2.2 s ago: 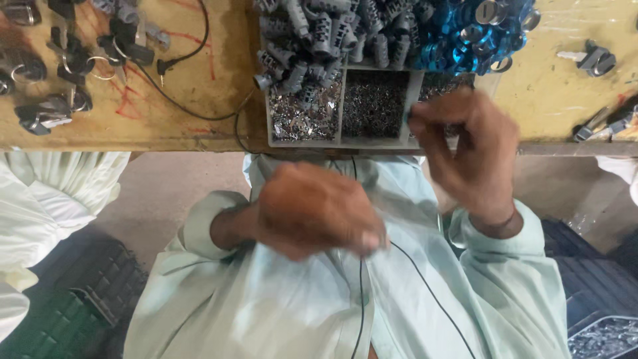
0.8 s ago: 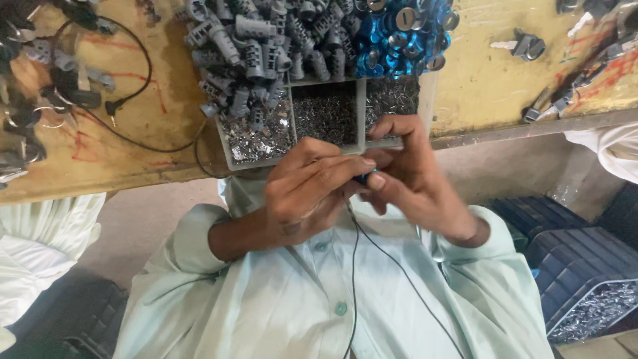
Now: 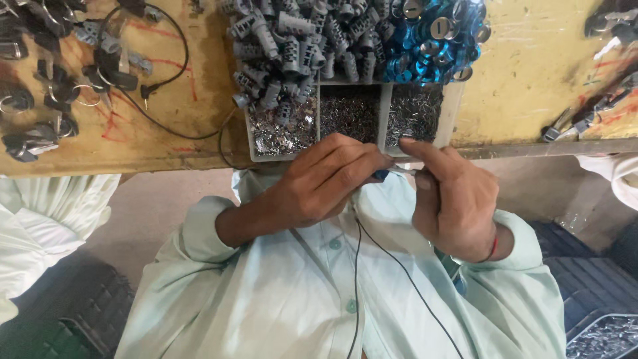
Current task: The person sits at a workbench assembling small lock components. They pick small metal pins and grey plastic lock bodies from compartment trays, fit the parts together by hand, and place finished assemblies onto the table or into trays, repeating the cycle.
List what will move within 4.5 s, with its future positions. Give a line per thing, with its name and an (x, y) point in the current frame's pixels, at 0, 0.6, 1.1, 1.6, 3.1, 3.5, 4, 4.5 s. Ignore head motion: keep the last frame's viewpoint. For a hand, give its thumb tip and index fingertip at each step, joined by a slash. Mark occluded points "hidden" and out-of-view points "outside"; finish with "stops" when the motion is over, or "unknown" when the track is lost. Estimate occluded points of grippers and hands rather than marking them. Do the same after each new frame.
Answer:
grey lock cylinder: (370, 177) (585, 86) (518, 72) stops
black-headed keys on a ring: (409, 174) (571, 125) (508, 106) stops
left hand: (374, 178)/(380, 156) (368, 177)/(367, 135) (297, 149)/(295, 137) (307, 152)/(307, 142) (360, 154)/(365, 142) (356, 153)/(361, 139) (356, 158)/(363, 147) (359, 164)/(363, 151)
right hand: (426, 172)/(415, 150) (479, 132)/(522, 78) (362, 135)/(363, 124) (361, 137)/(362, 122) (386, 144)/(387, 142) (376, 156)/(378, 144) (384, 157)/(381, 143) (381, 162)/(380, 153)

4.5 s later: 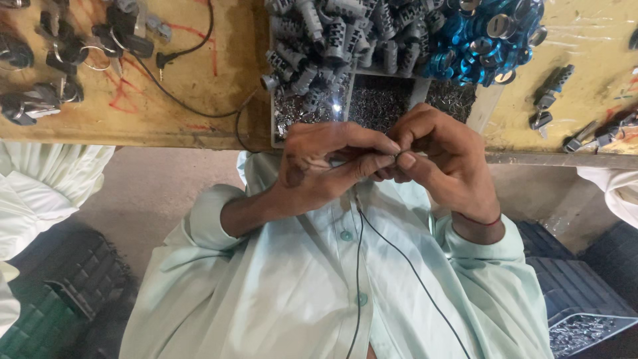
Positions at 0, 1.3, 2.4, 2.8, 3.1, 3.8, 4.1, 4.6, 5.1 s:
grey lock cylinder: hidden hidden hidden hidden hidden hidden (411, 143) (400, 151) (399, 161)
left hand: (383, 158)/(388, 145) (369, 165)/(387, 143) (385, 152)/(387, 146) (386, 153)/(391, 148) (390, 160)/(393, 148) (381, 176)/(384, 169) (384, 158)/(388, 157) (386, 158)/(376, 153) (386, 167)/(376, 163)
right hand: (403, 157)/(402, 148) (390, 149)/(400, 137) (437, 144)/(447, 138) (399, 164)/(407, 158) (401, 163)/(409, 157) (384, 62)/(389, 42) (403, 160)/(410, 134) (408, 142)/(414, 135) (404, 150)/(408, 145)

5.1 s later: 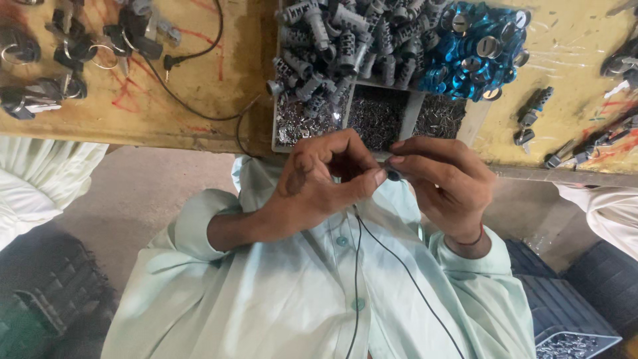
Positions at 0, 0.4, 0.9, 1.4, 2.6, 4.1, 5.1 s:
grey lock cylinder: (393, 173) (390, 173) (391, 159) (392, 167) (386, 167) (382, 156) (390, 173)
left hand: (381, 177)/(371, 173) (377, 177)/(366, 177) (383, 171)/(385, 150) (378, 173)/(381, 158) (376, 164)/(375, 154) (364, 170)/(373, 164) (372, 185)/(374, 181)
right hand: (397, 162)/(402, 157) (394, 166)/(398, 158) (394, 165)/(406, 155) (390, 176)/(408, 163) (392, 165)/(407, 161) (436, 150)/(440, 139) (419, 153)/(414, 137)

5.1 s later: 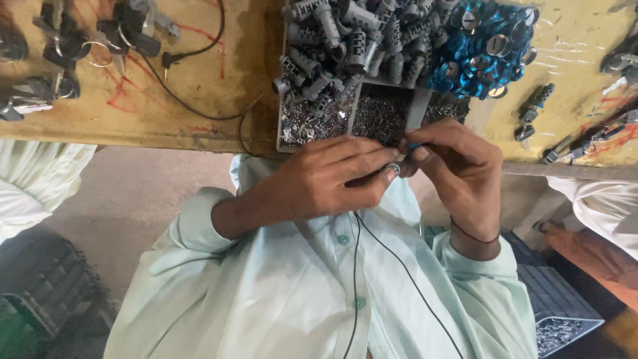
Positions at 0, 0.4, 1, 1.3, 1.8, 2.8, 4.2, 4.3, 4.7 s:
grey lock cylinder: (542, 96) (542, 96) (542, 96) (533, 109) (421, 124) hidden hidden hidden hidden
black-headed keys on a ring: (525, 126) (525, 126) (525, 126) (543, 145) (418, 159) hidden hidden hidden hidden
grey lock cylinder: (393, 170) (387, 164) (391, 185) (394, 181) (381, 162) hidden hidden hidden hidden
blue lock cap: (415, 148) (397, 159) (403, 186) (407, 181) (394, 162) hidden hidden hidden hidden
left hand: (374, 182)/(376, 179) (380, 174)/(377, 170) (398, 188)/(405, 168) (404, 186)/(413, 160) (380, 171)/(395, 144) (303, 145)/(314, 122) (347, 153)/(344, 141) (354, 152)/(356, 133) (328, 141)/(332, 125)
right hand: (420, 149)/(415, 133) (408, 163)/(411, 155) (466, 175)/(494, 137) (532, 145)/(555, 142) (391, 173)/(444, 161) (386, 132)/(388, 119) (398, 135)/(397, 136) (399, 136)/(398, 137) (392, 134)/(394, 132)

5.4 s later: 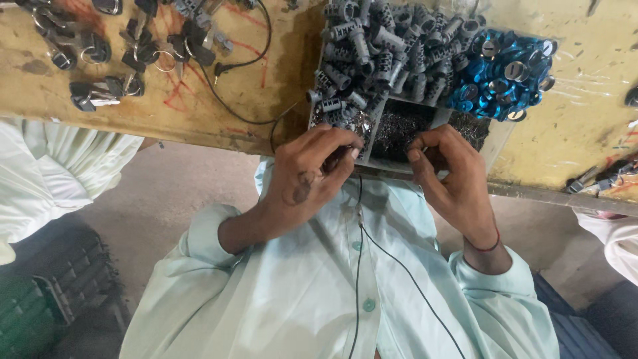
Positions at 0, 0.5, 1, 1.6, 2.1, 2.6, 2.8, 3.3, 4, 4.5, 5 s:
left hand: (352, 153)/(353, 144) (351, 157)/(346, 149) (385, 167)/(390, 155) (402, 169)/(415, 156) (404, 170)/(406, 159) (402, 179)/(403, 169) (411, 176)/(412, 165) (414, 178)/(421, 169) (416, 176)/(424, 165) (424, 162)/(430, 160) (395, 184)/(399, 177)
right hand: (414, 153)/(417, 150) (412, 153)/(413, 148) (402, 168)/(397, 171) (422, 164)/(414, 165) (421, 165)/(428, 150) (463, 153)/(466, 146) (442, 171)/(447, 162) (424, 179)/(429, 171) (432, 165)/(442, 155) (441, 151)/(450, 146) (441, 147)/(442, 136)

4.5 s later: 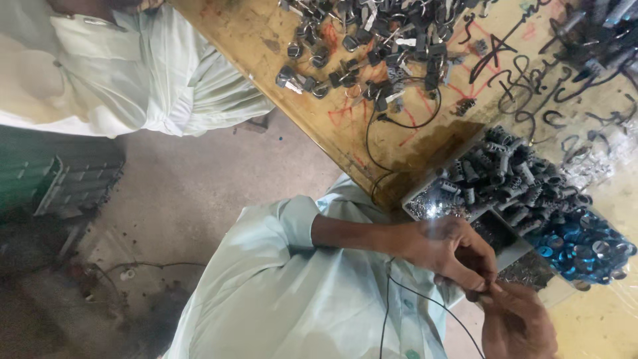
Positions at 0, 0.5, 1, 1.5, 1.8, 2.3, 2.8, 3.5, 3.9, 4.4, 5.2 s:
grey lock cylinder: hidden hidden (515, 235) (482, 295) (472, 294) (466, 282) (468, 285) (471, 290) (466, 287) (494, 270) hidden
blue lock cap: hidden hidden hidden hidden hidden hidden hidden (465, 295) (475, 294) (503, 275) hidden
left hand: (481, 287)/(484, 290) (450, 288)/(454, 286) (443, 293)/(447, 292) (457, 293)/(461, 292) (461, 288)/(456, 282) (463, 283)/(453, 277) (458, 297)/(474, 290) (456, 301)/(482, 301) (465, 296)/(489, 283) (488, 284)/(512, 271) (496, 282)/(533, 272)
right hand: (485, 291)/(497, 291) (496, 286)/(500, 277) (501, 239)/(522, 228) (475, 299)/(495, 288) (481, 296)/(486, 284) (479, 307)/(480, 279) (529, 278)/(546, 263) (472, 305)/(492, 297) (570, 314)/(579, 304) (614, 277)/(616, 261) (559, 282)/(542, 270)

